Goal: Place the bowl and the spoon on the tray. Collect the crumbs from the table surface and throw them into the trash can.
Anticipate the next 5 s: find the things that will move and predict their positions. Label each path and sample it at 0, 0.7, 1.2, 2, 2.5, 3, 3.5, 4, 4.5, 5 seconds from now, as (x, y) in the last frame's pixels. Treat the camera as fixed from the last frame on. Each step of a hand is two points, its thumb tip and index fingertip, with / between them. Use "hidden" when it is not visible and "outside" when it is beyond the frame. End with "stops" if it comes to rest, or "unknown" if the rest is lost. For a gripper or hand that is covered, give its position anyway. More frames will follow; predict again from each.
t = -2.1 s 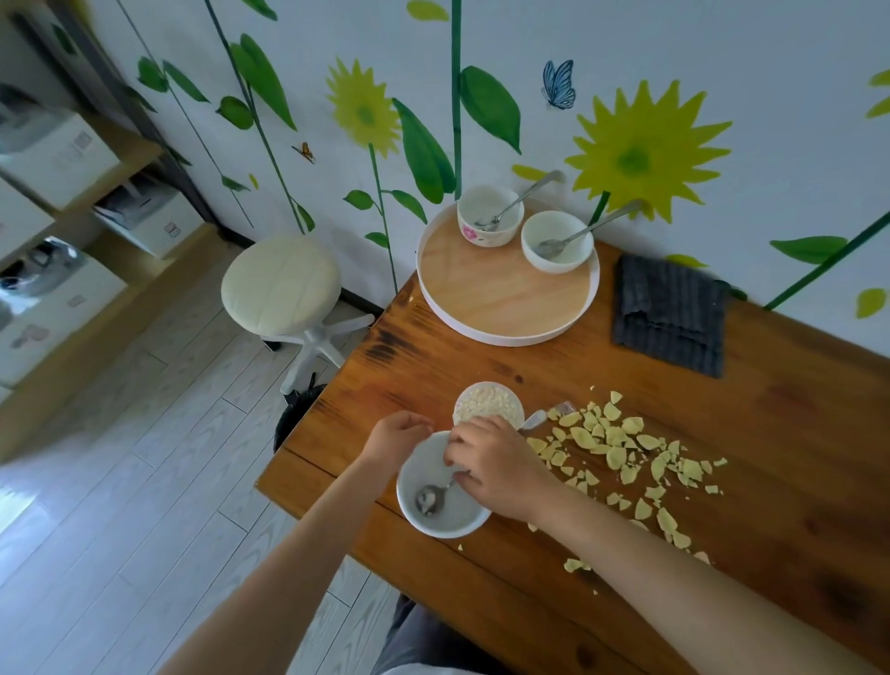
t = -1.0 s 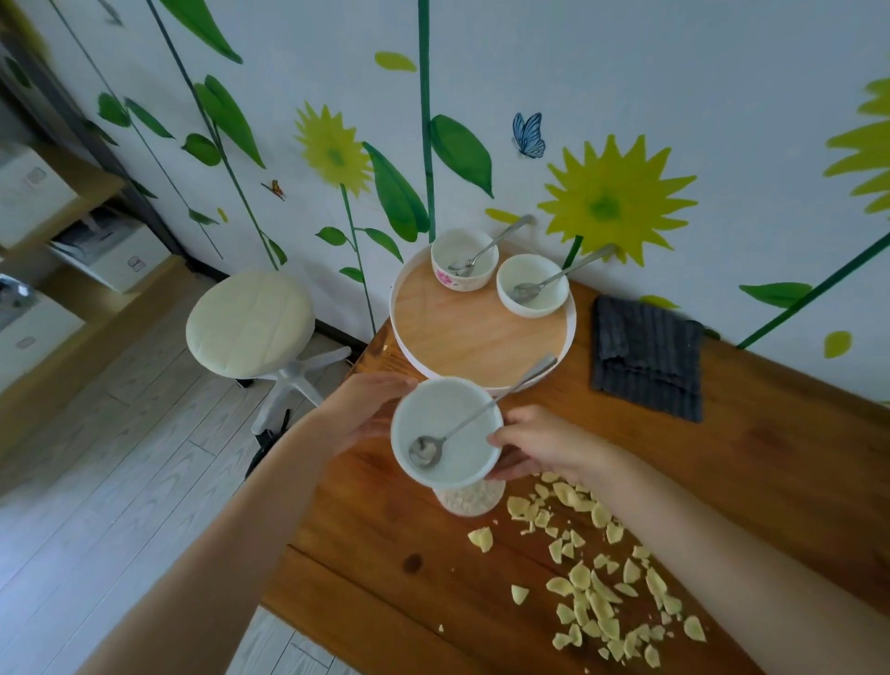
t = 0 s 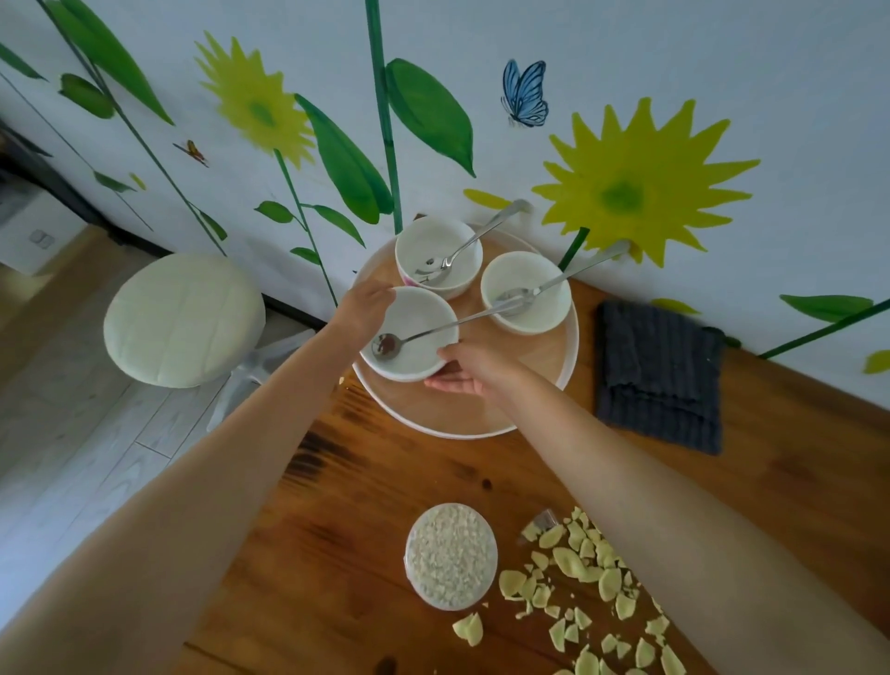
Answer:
round clear container of oats: (451, 557) (451, 557) (452, 560) (506, 374) (492, 373) stops
handful of yellow chip pieces: hidden hidden hidden hidden hidden hidden (571, 568) (561, 564) (536, 606) (535, 618)
left hand: (389, 292)/(390, 285) (398, 428)/(388, 393) (409, 558)/(408, 528) (470, 382)/(459, 365) (458, 388)/(474, 386) (506, 418)/(503, 393) (547, 540)/(545, 528) (527, 554)/(556, 566) (541, 578)/(570, 584) (543, 586)/(566, 588)
right hand: (433, 356)/(432, 355) (492, 453)/(500, 419) (495, 565)/(486, 534) (547, 380)/(526, 352) (528, 370)/(519, 346) (607, 434)/(591, 413) (590, 578)/(577, 553) (559, 559)/(555, 559) (614, 594)/(623, 570) (590, 593)/(612, 568)

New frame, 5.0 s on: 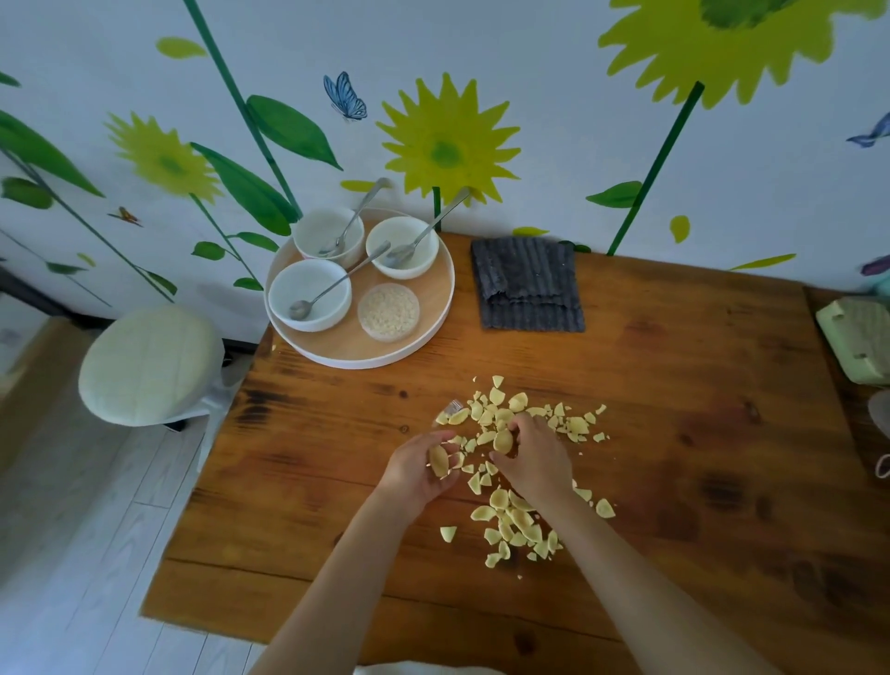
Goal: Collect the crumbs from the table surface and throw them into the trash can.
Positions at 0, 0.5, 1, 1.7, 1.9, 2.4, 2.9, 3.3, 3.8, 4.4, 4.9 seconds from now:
handful of yellow chip pieces: (439, 461) (451, 473) (451, 497) (453, 504) (454, 501) (446, 498) (454, 490) (432, 492) (450, 495) (419, 499) (398, 489)
left hand: (442, 437)/(459, 435) (458, 450)/(474, 456) (469, 475)/(480, 474) (456, 477)/(477, 479) (457, 475)/(479, 476) (448, 476)/(471, 472) (444, 465)/(474, 461) (436, 470)/(456, 462) (449, 473)/(473, 467) (423, 474)/(444, 469) (399, 462)/(418, 462)
right hand: (490, 444)/(505, 424) (522, 485)/(516, 472) (525, 492)/(527, 492) (528, 511)/(526, 509) (514, 494)/(524, 498) (519, 516)/(524, 510) (474, 482)/(481, 477) (500, 488)/(503, 490) (471, 468)/(468, 472) (484, 499)/(490, 502) (454, 440)/(447, 435)

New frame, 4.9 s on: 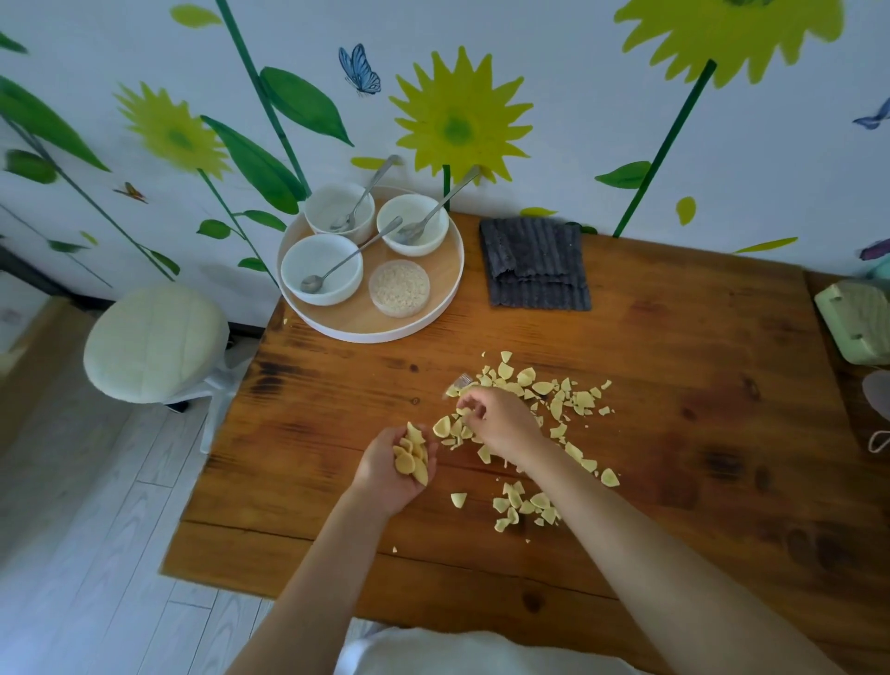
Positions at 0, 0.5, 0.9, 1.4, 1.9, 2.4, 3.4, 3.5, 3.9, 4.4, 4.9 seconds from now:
handful of yellow chip pieces: (410, 455) (386, 460) (383, 451) (385, 448) (438, 443) (457, 425) (464, 436) (464, 436) (473, 433) (460, 428) (464, 423)
left hand: (411, 431)/(430, 430) (393, 428)/(402, 431) (382, 424)/(400, 417) (382, 426)/(400, 417) (442, 418)/(456, 419) (455, 401)/(480, 399) (469, 411)/(486, 414) (468, 412)/(487, 415) (476, 410)/(496, 408) (471, 405)/(484, 405) (472, 399)/(490, 397)
right hand: (464, 410)/(456, 406) (441, 422)/(445, 424) (425, 426)/(425, 428) (443, 453)/(441, 446) (538, 388)/(535, 376) (499, 391)/(502, 388) (584, 391)/(588, 373) (582, 394)/(583, 380) (537, 394)/(537, 393) (520, 377)/(521, 366) (517, 392)/(514, 387)

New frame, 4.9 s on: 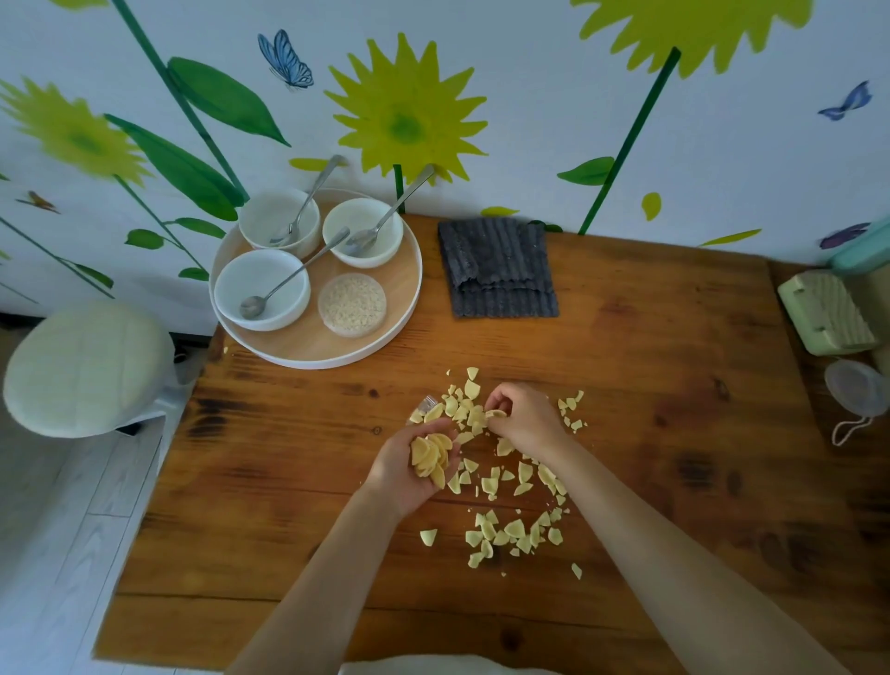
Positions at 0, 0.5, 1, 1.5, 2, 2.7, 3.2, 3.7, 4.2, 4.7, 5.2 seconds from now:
handful of yellow chip pieces: (431, 457) (408, 455) (398, 458) (399, 458) (405, 460) (386, 460) (393, 457) (405, 453) (382, 447) (368, 458) (376, 457)
small clear plastic scrap: (427, 404) (427, 404) (427, 404) (427, 404) (427, 404) (427, 404) (427, 404) (424, 409) (422, 414) (398, 419) (368, 424)
left hand: (438, 428)/(457, 425) (413, 427)/(431, 423) (402, 431)/(420, 424) (399, 434)/(421, 424) (406, 433)/(426, 428) (390, 433)/(405, 431) (396, 431)/(410, 426) (401, 423)/(425, 419) (382, 423)/(400, 411) (371, 427)/(385, 420) (373, 420)/(380, 411)
right hand: (487, 415)/(483, 409) (476, 381)/(485, 382) (477, 424)/(483, 421) (479, 424)/(483, 423) (472, 416)/(476, 414) (431, 418)/(429, 406) (459, 408)/(458, 407) (409, 431)/(405, 434) (425, 405)/(435, 405) (431, 416)/(432, 416) (363, 430)/(366, 420)

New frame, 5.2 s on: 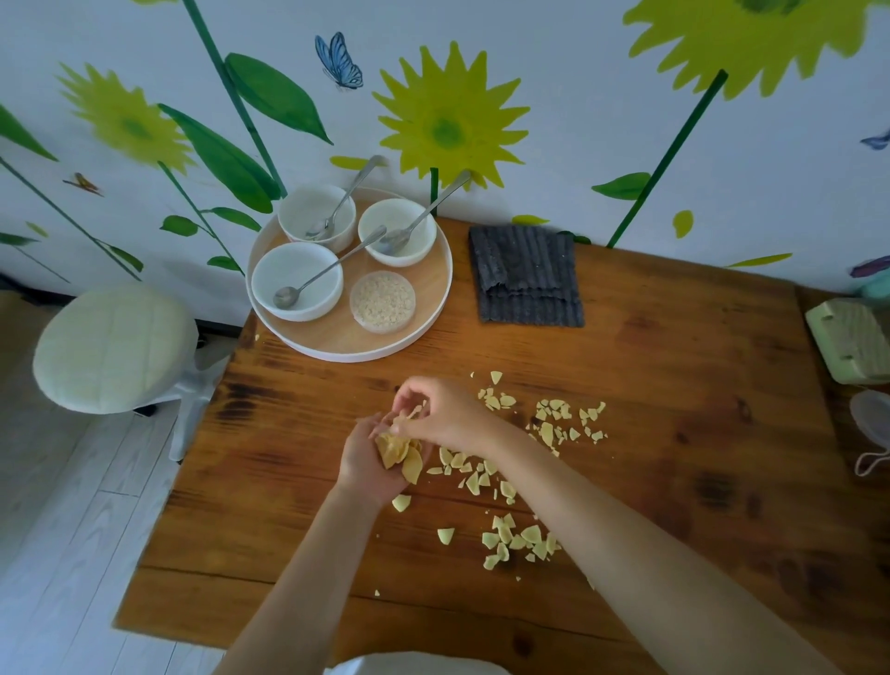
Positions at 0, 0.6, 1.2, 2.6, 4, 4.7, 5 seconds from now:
handful of yellow chip pieces: (399, 452) (372, 447) (438, 457) (428, 452) (480, 513) (476, 504) (467, 497)
small clear plastic scrap: (395, 419) (371, 411) (443, 417) hidden hidden hidden hidden
left hand: (397, 416)/(406, 407) (374, 414)/(389, 406) (441, 424)/(460, 421) (412, 428)/(448, 412) (484, 477)/(514, 477) (479, 470)/(505, 470) (470, 464)/(498, 459)
right hand: (391, 424)/(393, 415) (411, 411)/(413, 406) (463, 386)/(458, 373) (445, 464)/(412, 454) (559, 464)/(560, 454) (512, 472)/(512, 467) (589, 500)/(596, 483)

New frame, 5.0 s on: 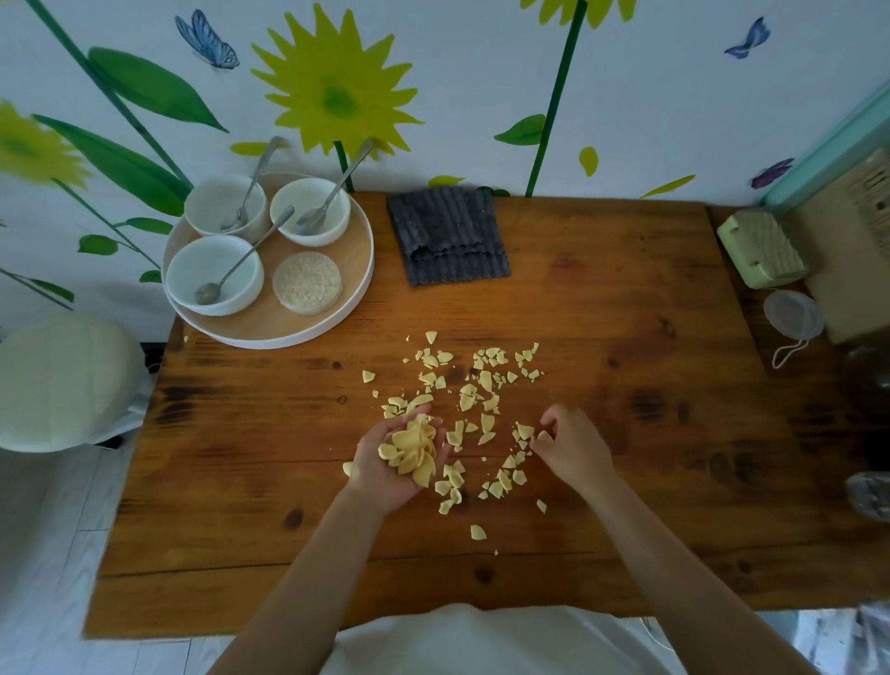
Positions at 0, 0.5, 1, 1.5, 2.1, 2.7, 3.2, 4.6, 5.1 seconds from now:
handful of yellow chip pieces: (410, 450) (416, 452) (403, 449) (397, 448) (395, 447) (393, 444) (390, 441) (373, 438) (364, 441)
left hand: (410, 419)/(434, 409) (411, 417)/(441, 411) (402, 416)/(426, 404) (395, 413)/(419, 400) (392, 414)/(416, 400) (388, 413)/(411, 399) (386, 408)/(410, 394) (370, 408)/(392, 393) (358, 411)/(382, 395)
right hand: (532, 434)/(538, 417) (430, 443)/(435, 434) (520, 426)/(521, 422) (478, 436)/(479, 413) (456, 435)/(453, 419) (434, 428)/(453, 409) (445, 441)/(441, 434) (509, 403)/(504, 408) (413, 432)/(431, 434)

